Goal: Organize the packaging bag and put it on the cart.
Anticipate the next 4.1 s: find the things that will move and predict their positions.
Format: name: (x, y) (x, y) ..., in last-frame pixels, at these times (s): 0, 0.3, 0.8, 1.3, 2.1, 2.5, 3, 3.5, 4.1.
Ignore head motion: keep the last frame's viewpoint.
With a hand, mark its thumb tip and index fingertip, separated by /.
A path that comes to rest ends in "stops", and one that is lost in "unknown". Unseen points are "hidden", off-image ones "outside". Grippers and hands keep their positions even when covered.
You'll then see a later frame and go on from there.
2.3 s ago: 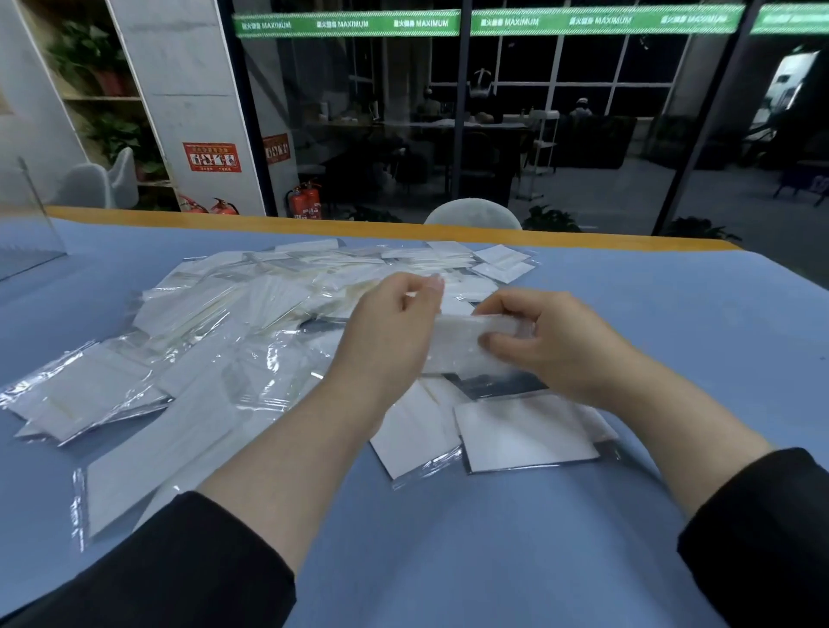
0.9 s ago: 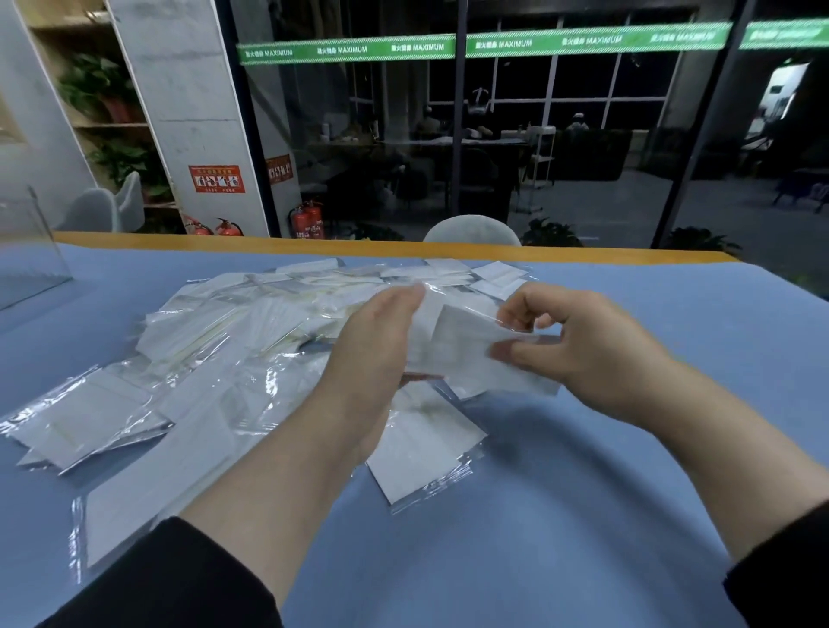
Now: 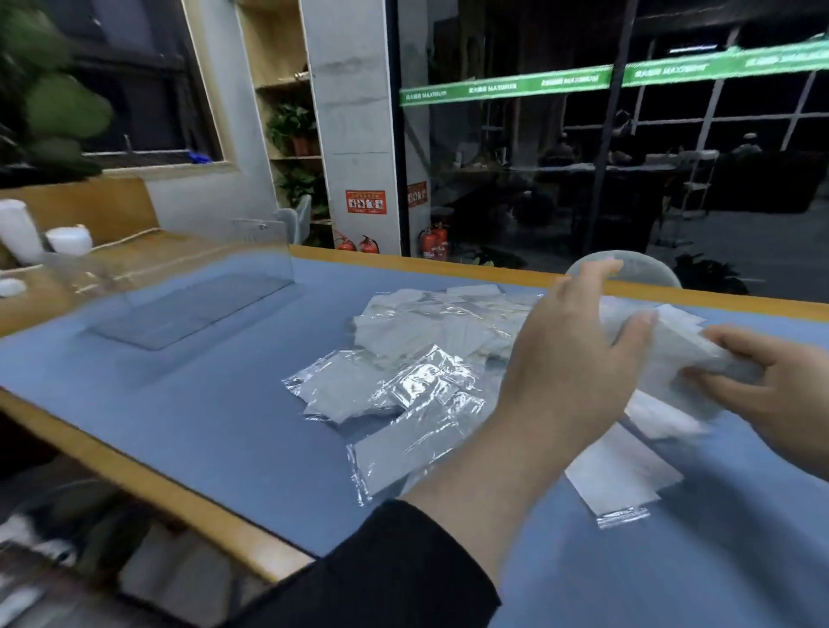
stack of white packets in clear bags: (674, 356) (509, 367) (449, 394) (499, 345) (602, 283) (616, 325) (699, 356) outside (795, 525)
small bunch of white packets in clear bags: (339, 383) (339, 383) (358, 389) (348, 376) (486, 286) hidden hidden hidden hidden
left hand: (643, 306)/(620, 257) (358, 350)/(312, 326) (361, 396)/(341, 365) (350, 361)/(334, 353) (483, 274)/(482, 236) (614, 311)/(595, 303) (719, 349)/(724, 351) (803, 411)/(792, 483) (616, 443)/(627, 399)
right hand: (681, 381)/(671, 361) (528, 379)/(525, 375) (464, 405)/(468, 406) (513, 368)/(512, 362) (614, 319)/(607, 307) (635, 353)/(631, 355) (705, 378)/(710, 340) outside (815, 538)/outside

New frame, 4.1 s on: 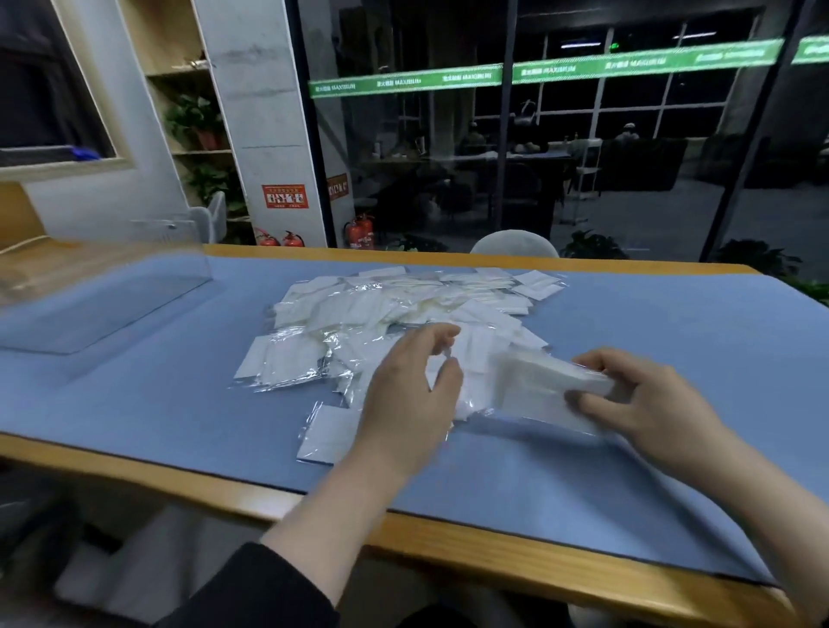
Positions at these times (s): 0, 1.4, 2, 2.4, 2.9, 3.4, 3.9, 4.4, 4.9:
stack of white packets in clear bags: (557, 391) (546, 372) (583, 410) (570, 413) (565, 409) (432, 306) (452, 304) (463, 300) (464, 296)
few white packets in clear bags: (332, 434) (437, 398) (585, 369) hidden hidden hidden hidden hidden hidden
handful of white packets in clear bags: hidden hidden hidden hidden hidden (345, 302) (367, 301) (356, 263) (378, 250)
left hand: (450, 357)/(458, 328) (425, 407)/(440, 369) (585, 368)/(592, 364) (514, 333)/(530, 363) (534, 347)/(541, 362) (352, 301)/(313, 294) (376, 319)/(347, 298) (337, 285)/(348, 274) (374, 278)/(372, 255)
right hand: (570, 398)/(572, 381) (558, 376)/(561, 368) (591, 415)/(636, 328) (584, 420)/(596, 366) (579, 419)/(568, 386) (446, 313)/(448, 300) (465, 309)/(465, 300) (476, 302)/(477, 292) (481, 299)/(480, 289)

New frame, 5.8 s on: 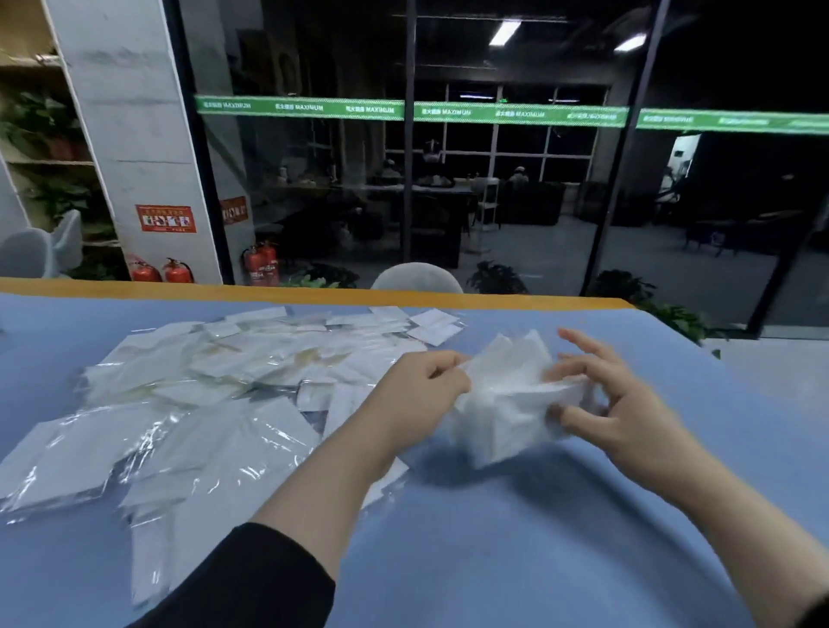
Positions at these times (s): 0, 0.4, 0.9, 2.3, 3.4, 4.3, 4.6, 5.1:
stack of white packets in clear bags: (512, 404) (522, 436) (500, 434) (506, 439) outside hidden hidden outside
left hand: (467, 380)/(476, 392) (497, 373)/(485, 407) (470, 354)/(472, 381) (472, 369)/(480, 403) outside unknown
right hand: (545, 415)/(541, 382) (527, 447)/(531, 369) (510, 440)/(521, 390) (513, 458)/(520, 415) outside unknown

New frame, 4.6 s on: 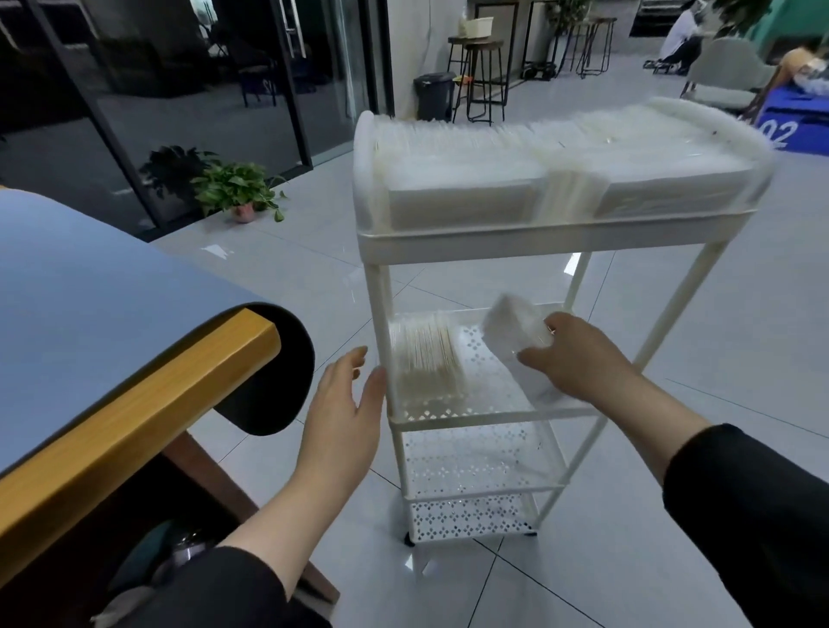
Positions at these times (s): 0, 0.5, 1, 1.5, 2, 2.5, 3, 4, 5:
stack of white packets in clear bags: (521, 347) (483, 342) (474, 354) (483, 355) (485, 350) (489, 363) (481, 368) (498, 360) hidden
left hand: (380, 367)/(367, 346) (430, 377)/(395, 332) (391, 397)/(377, 386) (505, 384)/(478, 317) (511, 379)/(475, 315) (476, 290)/(473, 315) (483, 289)/(467, 321) (498, 297)/(487, 312) unknown
right hand: (522, 353)/(542, 347) (482, 345)/(505, 327) (494, 332)/(506, 368) (511, 353)/(489, 358) (509, 347)/(491, 355) (491, 366)/(492, 352) (486, 391)/(487, 354) (513, 355)/(505, 346) unknown

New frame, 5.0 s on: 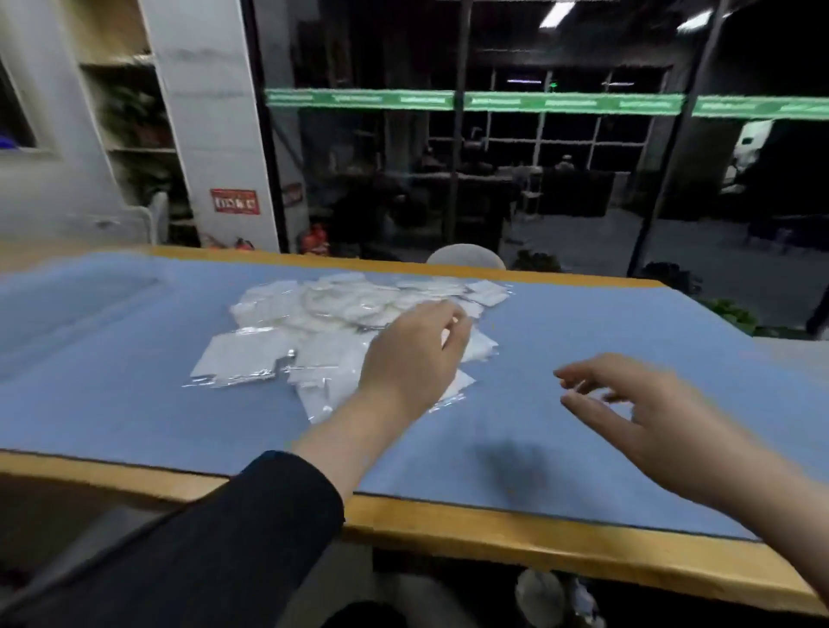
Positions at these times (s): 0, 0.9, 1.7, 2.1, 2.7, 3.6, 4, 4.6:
second stack of white packets in clear bags: hidden (440, 343) (444, 304) (436, 321) (432, 315) (429, 332) (439, 301) (271, 296)
left hand: (462, 317)/(464, 329) (431, 345)/(431, 318) (429, 291)/(418, 266) (409, 285)/(417, 296) (420, 262)/(428, 299) (393, 297)/(414, 291) (427, 304)/(426, 289) (265, 299)/(257, 310)
right hand: (571, 396)/(552, 382) (438, 344)/(457, 323) (454, 313)/(463, 264) (441, 335)/(448, 263) (435, 332)/(437, 321) (441, 336)/(443, 325) (450, 307)/(446, 298) (380, 417)/(375, 384)

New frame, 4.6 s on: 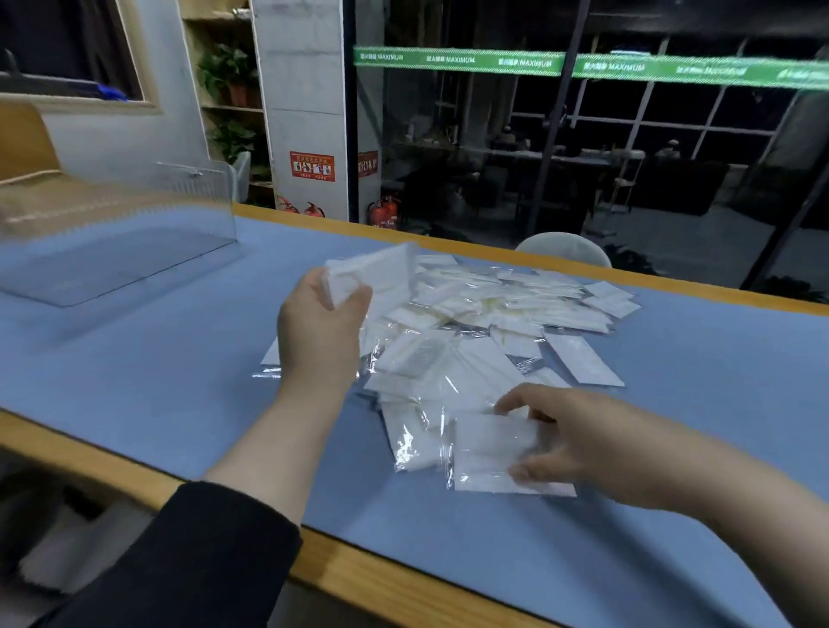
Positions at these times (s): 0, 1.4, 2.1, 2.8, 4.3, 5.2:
second stack of white packets in clear bags: (372, 281) (370, 287) (726, 392) (738, 403) (721, 402) (737, 411)
loose bunch of white packets in clear bags: (503, 453) (546, 330) hidden hidden hidden hidden
left hand: (363, 283)/(353, 297) (363, 287)/(341, 312) (696, 321)/(673, 351) (715, 354)/(685, 366) (658, 336)/(669, 338) (730, 352)/(717, 369)
right hand: (506, 472)/(497, 420) (536, 308)/(551, 268) (755, 411)/(742, 365) (783, 427)/(791, 382) (737, 431)/(754, 359) (735, 425)/(745, 387)

